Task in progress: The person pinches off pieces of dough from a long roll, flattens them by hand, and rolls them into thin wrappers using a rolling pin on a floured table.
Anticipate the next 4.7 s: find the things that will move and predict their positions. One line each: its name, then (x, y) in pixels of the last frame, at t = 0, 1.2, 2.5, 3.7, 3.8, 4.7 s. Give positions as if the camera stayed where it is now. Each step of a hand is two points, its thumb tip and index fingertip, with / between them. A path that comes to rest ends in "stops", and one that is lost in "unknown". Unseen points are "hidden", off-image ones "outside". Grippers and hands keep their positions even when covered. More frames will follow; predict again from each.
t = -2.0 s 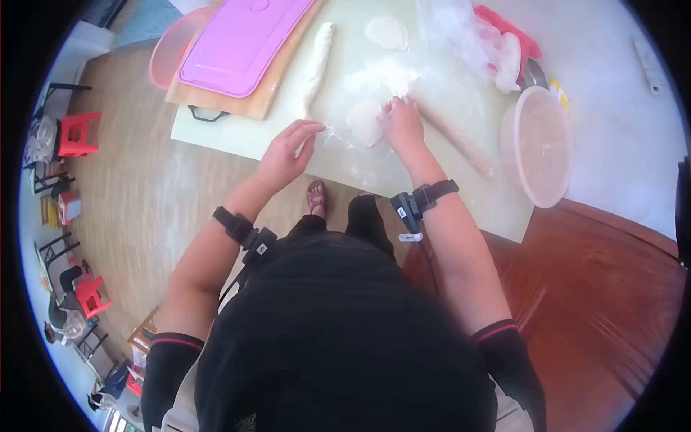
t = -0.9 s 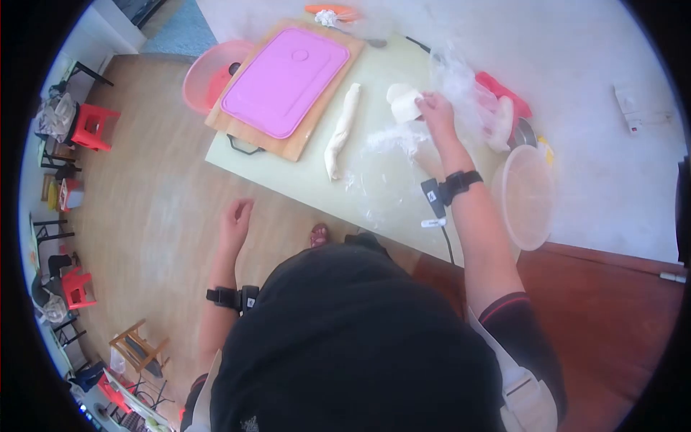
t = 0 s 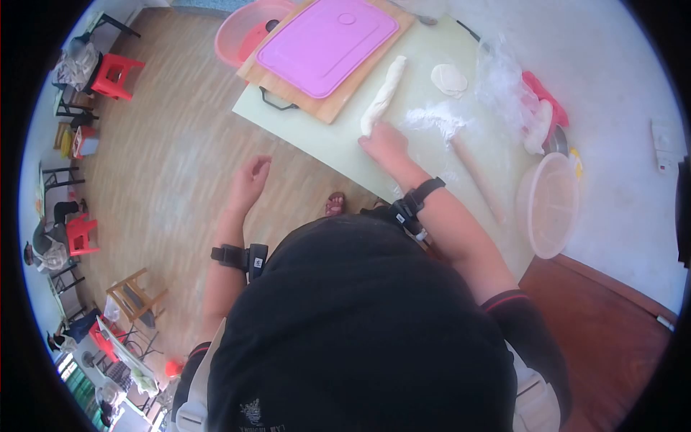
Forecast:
small dough piece: hidden (398, 138) (394, 141) (403, 136) (394, 134) (266, 173)
left hand: (267, 165)/(268, 159) (381, 140)/(394, 134) (379, 143)/(386, 139) (404, 147)/(406, 132) (399, 139)/(402, 130) (258, 168)/(265, 159)
right hand: (356, 136)/(375, 132) (398, 136)/(402, 134) (395, 136)/(396, 135) (412, 142)/(408, 132) (409, 141)/(404, 129) (417, 167)/(399, 165)

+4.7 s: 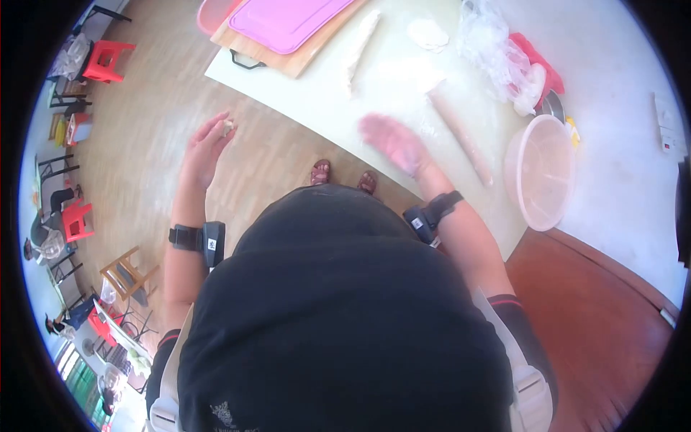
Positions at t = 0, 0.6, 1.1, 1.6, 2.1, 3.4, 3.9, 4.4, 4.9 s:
small dough piece: (228, 127) (246, 140) (231, 131) (216, 123) (213, 123) (401, 101) (396, 108) (387, 112) (385, 108)
wooden rolling pin: (461, 135) (461, 135) (461, 135) (461, 135) (461, 135) (461, 135) (460, 129) (414, 117) (407, 111)
left hand: (219, 123)/(229, 114) (232, 134)/(243, 126) (207, 120)/(218, 140) (220, 119)/(226, 109) (207, 119)/(221, 105) (400, 105)/(402, 96) (383, 120)/(397, 112) (371, 132)/(387, 117) (376, 136)/(388, 117)
right hand: (386, 118)/(368, 117) (435, 133)/(423, 127) (441, 137)/(432, 131) (441, 136)/(434, 130) (442, 135)/(436, 129) (437, 150)/(427, 145) (462, 132)/(465, 118) (408, 123)/(407, 100) (402, 104)/(410, 80)

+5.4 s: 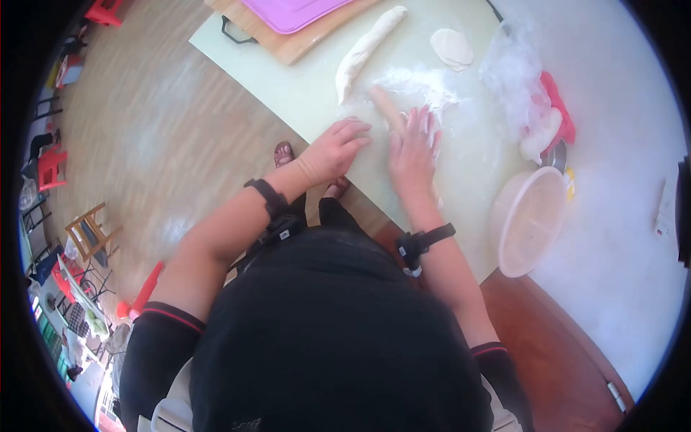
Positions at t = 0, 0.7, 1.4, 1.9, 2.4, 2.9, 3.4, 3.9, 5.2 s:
small dough piece: (394, 123) (399, 123) (399, 123) (399, 123) (400, 127) (409, 123) (410, 120) (423, 126) (400, 129)
wooden rolling pin: (408, 140) (395, 154) (416, 140) (423, 134) (422, 139) (440, 124) (447, 154) (449, 161) (425, 153)
left hand: (350, 150)/(369, 140) (350, 86)/(356, 66) (340, 75)/(344, 55) (368, 155)/(394, 146) (373, 156)/(396, 142) (375, 154)/(402, 140) (389, 132)/(395, 126) (393, 131)/(405, 126) (371, 151)/(386, 137)
right hand: (394, 135)/(415, 110) (359, 161)/(385, 128) (406, 124)/(430, 105) (427, 108)/(445, 90) (422, 110)/(443, 91) (429, 132)/(443, 114) (440, 163)/(451, 149) (442, 165)/(453, 153) (406, 125)/(424, 101)

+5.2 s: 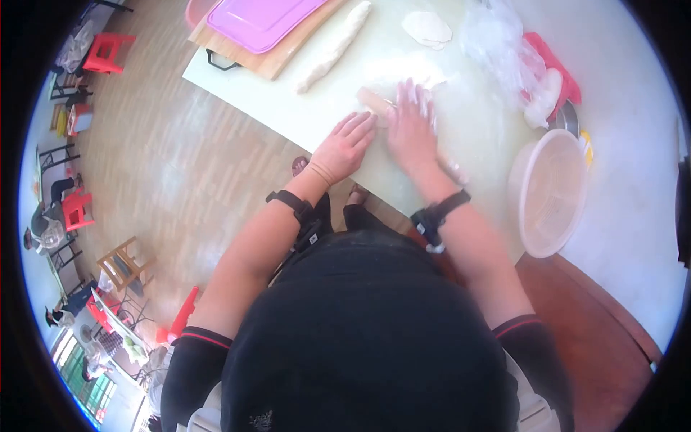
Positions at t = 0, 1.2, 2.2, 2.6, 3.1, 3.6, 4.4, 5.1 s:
small dough piece: (377, 114) (375, 115) (375, 115) (375, 115) (394, 115) (396, 119) (391, 117) (387, 113)
wooden rolling pin: (416, 136) (400, 136) (401, 145) (425, 120) (414, 131) (442, 130) (437, 144) (438, 136)
left hand: (361, 145)/(373, 128) (341, 129)/(366, 98) (315, 145)/(341, 113) (379, 143)/(389, 123) (393, 122)/(386, 105) (386, 123)/(384, 113) (374, 153)/(385, 132) (371, 151)/(384, 130)
right hand: (390, 112)/(403, 84) (393, 120)/(414, 91) (392, 150)/(393, 126) (425, 125)/(429, 108) (408, 137)/(417, 114) (438, 140)/(449, 120) (405, 122)/(417, 96) (408, 109)/(419, 84)

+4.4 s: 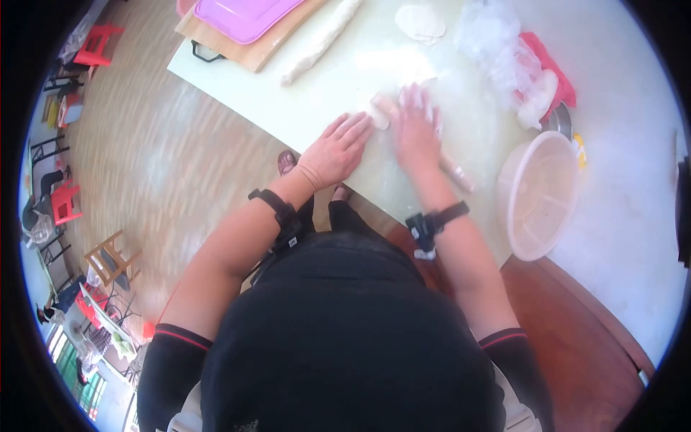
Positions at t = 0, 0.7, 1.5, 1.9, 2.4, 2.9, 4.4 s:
small dough piece: (377, 113) (373, 109) (372, 108) (374, 107) (374, 112) (370, 113) (261, 121)
wooden rolling pin: (424, 141) (426, 133) (425, 134) (413, 149) (415, 144) (424, 157) (397, 126)
left hand: (358, 149)/(370, 128) (355, 147)/(370, 126) (354, 145)/(366, 130) (326, 118)/(333, 104) (364, 92)/(373, 81) (376, 110)/(379, 100) (248, 107)/(250, 102)
right hand: (392, 118)/(406, 92) (395, 105)/(408, 79) (383, 119)/(397, 88) (363, 151)/(380, 114) (402, 147)/(410, 123) (415, 160)/(416, 144) (383, 120)/(387, 96)

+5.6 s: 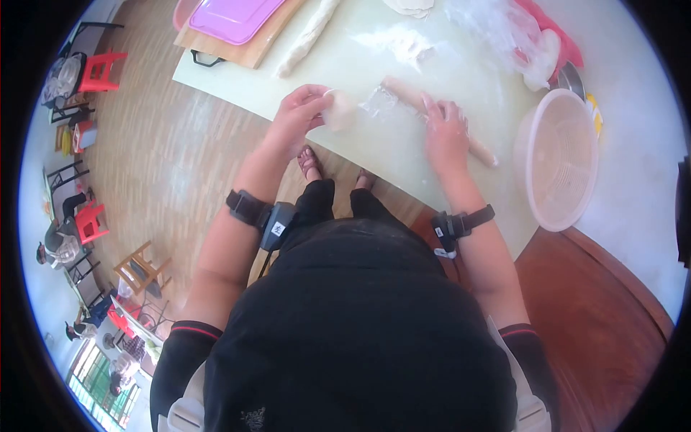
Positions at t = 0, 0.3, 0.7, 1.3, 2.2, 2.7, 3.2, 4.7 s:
small dough piece: (339, 110) (372, 104) (379, 105) (382, 99) stops
wooden rolling pin: (443, 119) (452, 121) (454, 123) (429, 139) (420, 136) (440, 127) (440, 130) (442, 133)
left hand: (330, 95)/(332, 93) (364, 97)/(360, 88) (361, 119)/(363, 101) (354, 133)/(375, 117) (358, 138)/(374, 115) (348, 129)/(369, 114) (345, 121)/(368, 110) (347, 141)/(364, 128)
right hand: (432, 123)/(421, 97) (440, 119)/(440, 95) (440, 119)/(441, 94) (397, 118)/(409, 94) (400, 118)/(413, 93) (417, 91)/(433, 69) (412, 94)/(430, 71) (418, 117)/(427, 102)

